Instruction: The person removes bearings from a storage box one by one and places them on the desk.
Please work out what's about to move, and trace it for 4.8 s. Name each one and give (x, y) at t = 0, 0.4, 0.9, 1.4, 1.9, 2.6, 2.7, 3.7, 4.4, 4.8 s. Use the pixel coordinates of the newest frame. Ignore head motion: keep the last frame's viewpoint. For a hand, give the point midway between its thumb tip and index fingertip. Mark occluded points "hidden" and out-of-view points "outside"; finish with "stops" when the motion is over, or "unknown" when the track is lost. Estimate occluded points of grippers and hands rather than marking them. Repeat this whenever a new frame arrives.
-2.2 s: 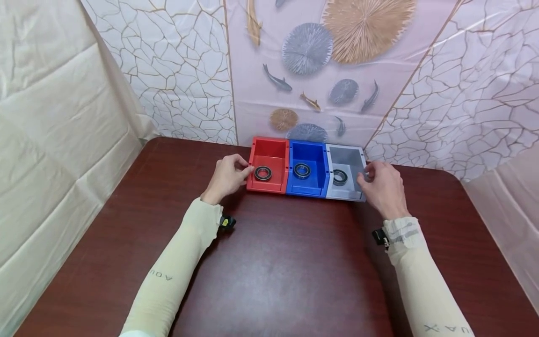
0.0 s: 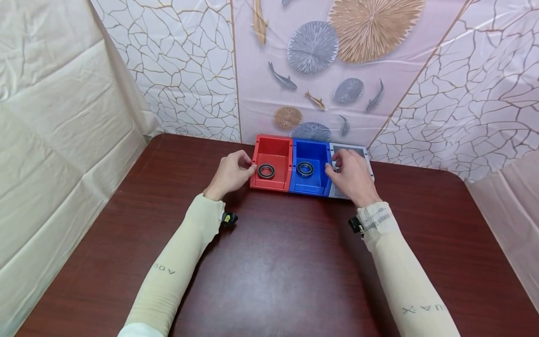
right hand: (335, 163) (328, 163) (318, 163) (309, 162) (300, 162) (291, 162) (290, 162) (278, 161) (273, 163) (270, 165)

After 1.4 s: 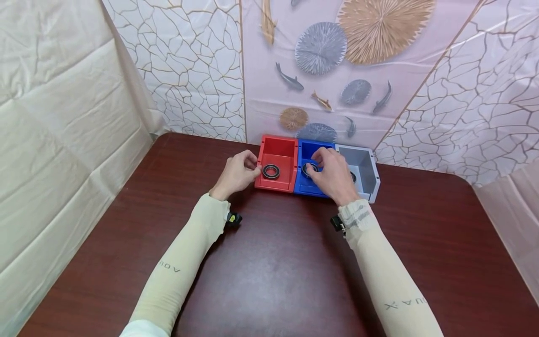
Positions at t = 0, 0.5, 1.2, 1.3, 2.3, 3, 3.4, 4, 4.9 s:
right hand: (315, 162) (306, 162) (297, 162) (296, 162) (283, 161) (279, 164) (275, 165) (274, 170) (273, 170)

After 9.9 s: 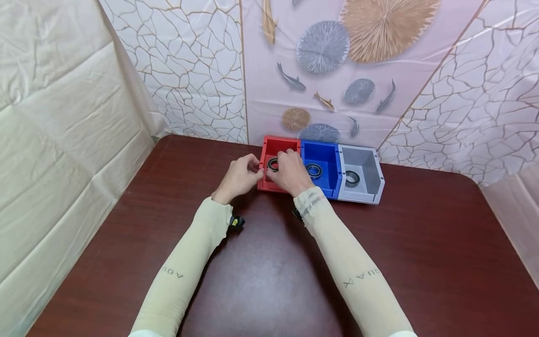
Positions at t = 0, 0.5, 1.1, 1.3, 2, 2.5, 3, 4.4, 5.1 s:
black and silver ball bearing: (275, 165) (276, 164) (279, 166) (279, 166) (278, 166) (278, 168) (280, 168) (279, 174) (278, 179)
right hand: (279, 167) (278, 166) (279, 167) (279, 167) (280, 167) (279, 168) (280, 170) (279, 175) (278, 179)

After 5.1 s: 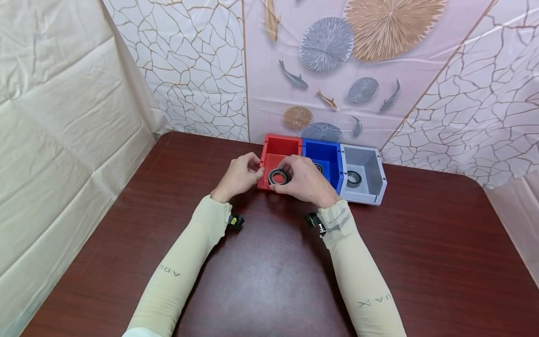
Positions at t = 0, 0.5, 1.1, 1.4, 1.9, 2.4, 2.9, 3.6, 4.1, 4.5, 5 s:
black and silver ball bearing: (279, 178) (279, 180) (279, 185) (278, 188) (277, 190) (281, 184) (284, 180) (282, 182) (282, 182) (281, 183) (280, 186)
right hand: (279, 179) (280, 181) (279, 188) (278, 191) (278, 191) (279, 186) (283, 180) (283, 182) (283, 183) (281, 184) (280, 186)

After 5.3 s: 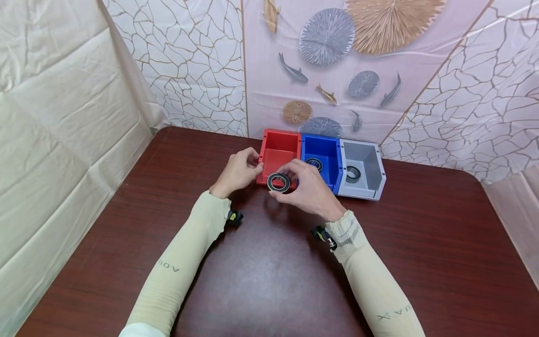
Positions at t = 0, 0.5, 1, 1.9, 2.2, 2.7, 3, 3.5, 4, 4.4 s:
black and silver ball bearing: (279, 183) (278, 185) (276, 188) (276, 190) (275, 192) (274, 193) (273, 194) stops
right hand: (279, 184) (278, 186) (276, 189) (276, 191) (275, 193) (275, 194) (274, 195) (274, 197) stops

